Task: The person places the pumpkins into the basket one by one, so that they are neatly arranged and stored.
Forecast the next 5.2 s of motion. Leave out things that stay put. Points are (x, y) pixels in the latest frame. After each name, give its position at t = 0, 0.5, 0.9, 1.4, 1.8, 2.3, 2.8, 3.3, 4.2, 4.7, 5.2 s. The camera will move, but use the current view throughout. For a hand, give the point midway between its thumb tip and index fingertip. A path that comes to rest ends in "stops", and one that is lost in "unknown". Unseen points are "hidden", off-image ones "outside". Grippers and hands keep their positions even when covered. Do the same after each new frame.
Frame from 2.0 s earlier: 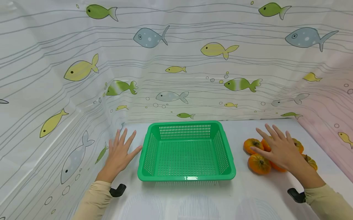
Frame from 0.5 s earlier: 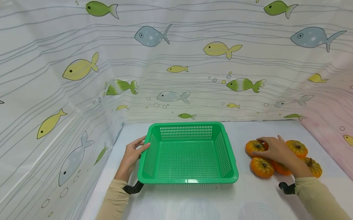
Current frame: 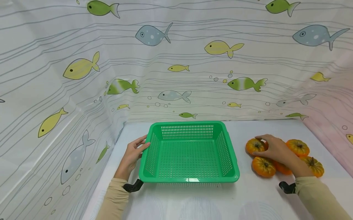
small orange pumpkin: (255, 147) (257, 140) (252, 137) (241, 131) (224, 128) (203, 128) (187, 135) (178, 141) (172, 143) stops
right hand: (251, 147) (252, 140) (249, 136) (238, 130) (221, 127) (199, 128) (183, 135) (172, 140) (167, 144) stops

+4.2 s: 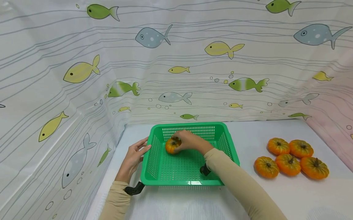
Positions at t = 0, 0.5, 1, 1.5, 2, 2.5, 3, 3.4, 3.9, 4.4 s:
right hand: (169, 146) (169, 147) (169, 146) (169, 143) (169, 141) (175, 136) (192, 131) (209, 131) (233, 131) (255, 138)

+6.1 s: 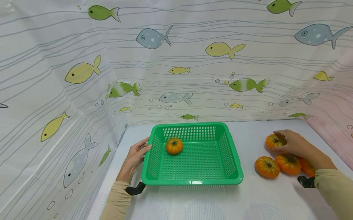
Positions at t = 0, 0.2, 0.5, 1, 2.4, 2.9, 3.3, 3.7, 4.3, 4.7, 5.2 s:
small orange pumpkin: (276, 142) (274, 140) (269, 139) (258, 135) (230, 127) (217, 129) (207, 131) (199, 136) (195, 141) (193, 144) (192, 145)
right hand: (272, 143) (269, 141) (264, 139) (253, 135) (224, 127) (212, 129) (202, 133) (194, 137) (189, 142) (187, 145) (187, 147)

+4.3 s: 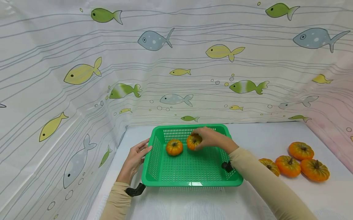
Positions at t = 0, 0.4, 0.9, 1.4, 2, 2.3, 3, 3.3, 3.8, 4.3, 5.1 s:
right hand: (189, 143) (187, 146) (187, 148) (187, 148) (186, 148) (186, 146) (188, 139) (191, 136) (198, 132) (211, 129) (240, 134)

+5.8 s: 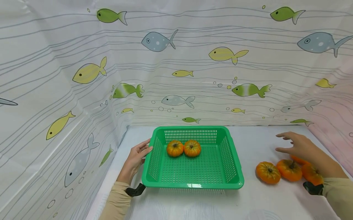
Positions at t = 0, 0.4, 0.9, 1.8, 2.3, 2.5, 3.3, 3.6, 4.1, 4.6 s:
small orange pumpkin: (301, 156) (301, 156) (302, 155) (301, 154) (297, 151) (294, 149) (280, 143) (274, 140) (263, 134) (247, 130)
right hand: (274, 145) (285, 148) (297, 154) (299, 153) (294, 149) (291, 148) (274, 142) (268, 139) (257, 133) (242, 130)

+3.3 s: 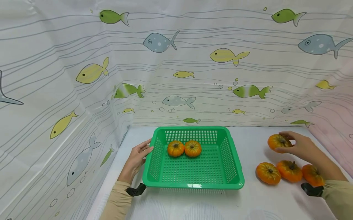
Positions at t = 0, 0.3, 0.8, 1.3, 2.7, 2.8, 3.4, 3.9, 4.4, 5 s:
small orange pumpkin: (280, 144) (274, 141) (263, 135) (247, 131) (212, 138) (211, 139) (209, 145) (209, 148) stops
right hand: (275, 142) (268, 140) (257, 134) (242, 131) (207, 140) (206, 141) (206, 147) (205, 149) stops

